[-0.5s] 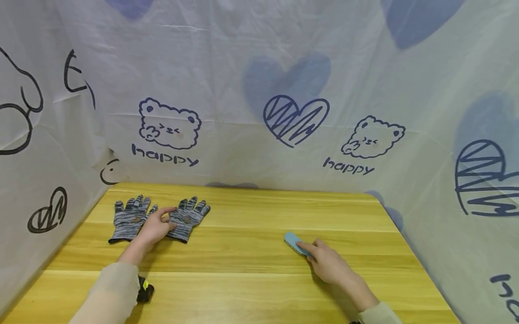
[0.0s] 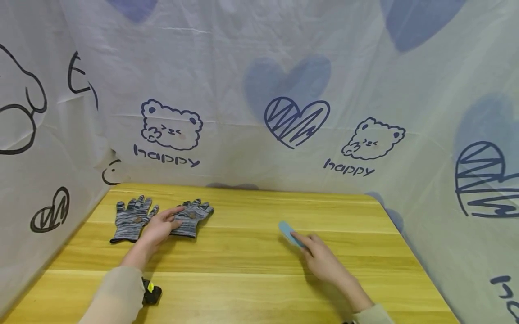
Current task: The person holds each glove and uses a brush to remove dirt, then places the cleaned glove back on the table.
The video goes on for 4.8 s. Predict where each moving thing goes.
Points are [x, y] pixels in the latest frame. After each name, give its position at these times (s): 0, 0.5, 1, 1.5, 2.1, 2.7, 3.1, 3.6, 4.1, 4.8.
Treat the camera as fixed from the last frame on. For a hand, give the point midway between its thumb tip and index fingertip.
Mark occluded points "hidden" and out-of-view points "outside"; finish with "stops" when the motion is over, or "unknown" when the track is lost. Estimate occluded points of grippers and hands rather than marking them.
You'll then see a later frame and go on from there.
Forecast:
gray striped knit glove: [191, 218] [204, 213] [231, 211] [247, 215] [245, 219] [249, 224] stops
light blue brush: [301, 246] [288, 229] [277, 222] [269, 223] [268, 228] [272, 225] [272, 225] [279, 223] stops
left hand: [185, 211] [198, 205] [223, 205] [240, 208] [236, 212] [245, 218] stops
right hand: [293, 235] [282, 221] [271, 216] [266, 216] [263, 221] [267, 219] [267, 219] [273, 216] stops

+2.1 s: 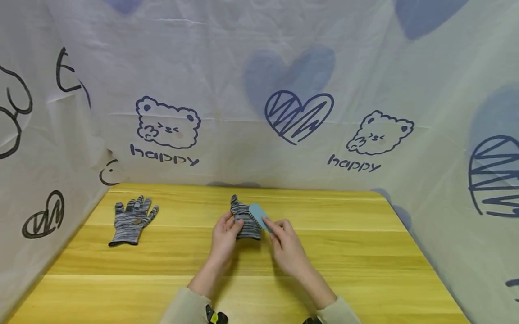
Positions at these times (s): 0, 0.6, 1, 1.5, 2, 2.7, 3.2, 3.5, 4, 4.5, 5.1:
light blue brush: [270, 229] [274, 226] [274, 226] [282, 223] [276, 226] [280, 226] [280, 222] [282, 227] [288, 224] [269, 228] [275, 228]
left hand: [238, 212] [247, 218] [246, 216] [245, 216] [247, 218] stops
right hand: [265, 222] [269, 219] [270, 219] [276, 216] [271, 218] [274, 219] [275, 215] [275, 219] [281, 216] [265, 221] [270, 220]

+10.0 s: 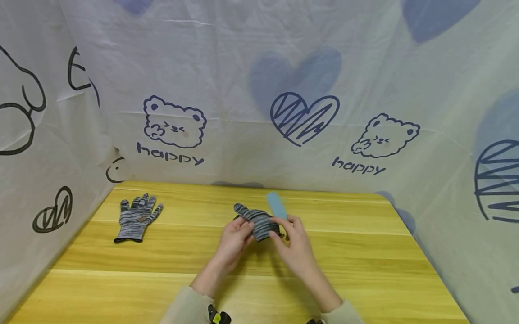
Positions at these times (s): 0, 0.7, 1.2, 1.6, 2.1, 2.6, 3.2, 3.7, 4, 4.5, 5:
gray striped knit glove: [260, 222] [258, 222] [258, 222] [260, 220] [264, 216] [278, 214] [273, 216] [268, 216] [265, 217] [261, 217] [260, 217]
left hand: [253, 215] [254, 217] [256, 219] [258, 218] [260, 218] [266, 226] [267, 227] [260, 221] [258, 219] [254, 219] [250, 217]
right hand: [267, 223] [259, 231] [263, 232] [268, 225] [275, 219] [289, 212] [285, 215] [281, 217] [277, 219] [286, 214] [278, 212]

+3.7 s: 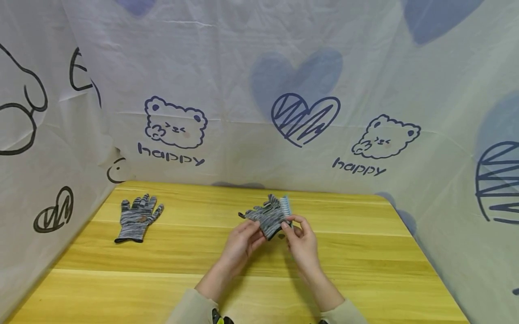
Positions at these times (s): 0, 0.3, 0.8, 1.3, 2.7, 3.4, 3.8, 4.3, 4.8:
gray striped knit glove: [268, 217] [266, 218] [261, 218] stops
light blue brush: [289, 223] [286, 224] [289, 222] [282, 222] [281, 226] [273, 228] [272, 230] [276, 228] [285, 225]
left hand: [260, 221] [259, 219] [254, 219] [251, 217] stops
right hand: [282, 217] [278, 220] [286, 214] [278, 213] [275, 219] [268, 222] [265, 224] [271, 221] [279, 217]

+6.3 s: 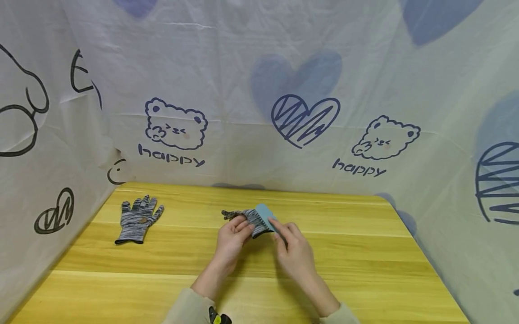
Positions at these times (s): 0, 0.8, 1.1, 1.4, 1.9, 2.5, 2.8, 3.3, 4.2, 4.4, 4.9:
gray striped knit glove: [257, 222] [258, 221] [258, 219] [258, 220] [247, 227] [236, 238] [231, 239] stops
light blue brush: [275, 229] [279, 227] [284, 225] [291, 222] [304, 217] [305, 218] [304, 217] [303, 218] [300, 222] [301, 220] [307, 217]
left hand: [248, 218] [248, 217] [247, 217] [246, 217] [238, 220] [229, 232] [221, 233] [219, 227] [223, 241] [223, 234] [196, 204]
right hand: [271, 223] [274, 220] [279, 218] [285, 215] [297, 211] [297, 211] [297, 211] [296, 211] [294, 214] [295, 213] [300, 211]

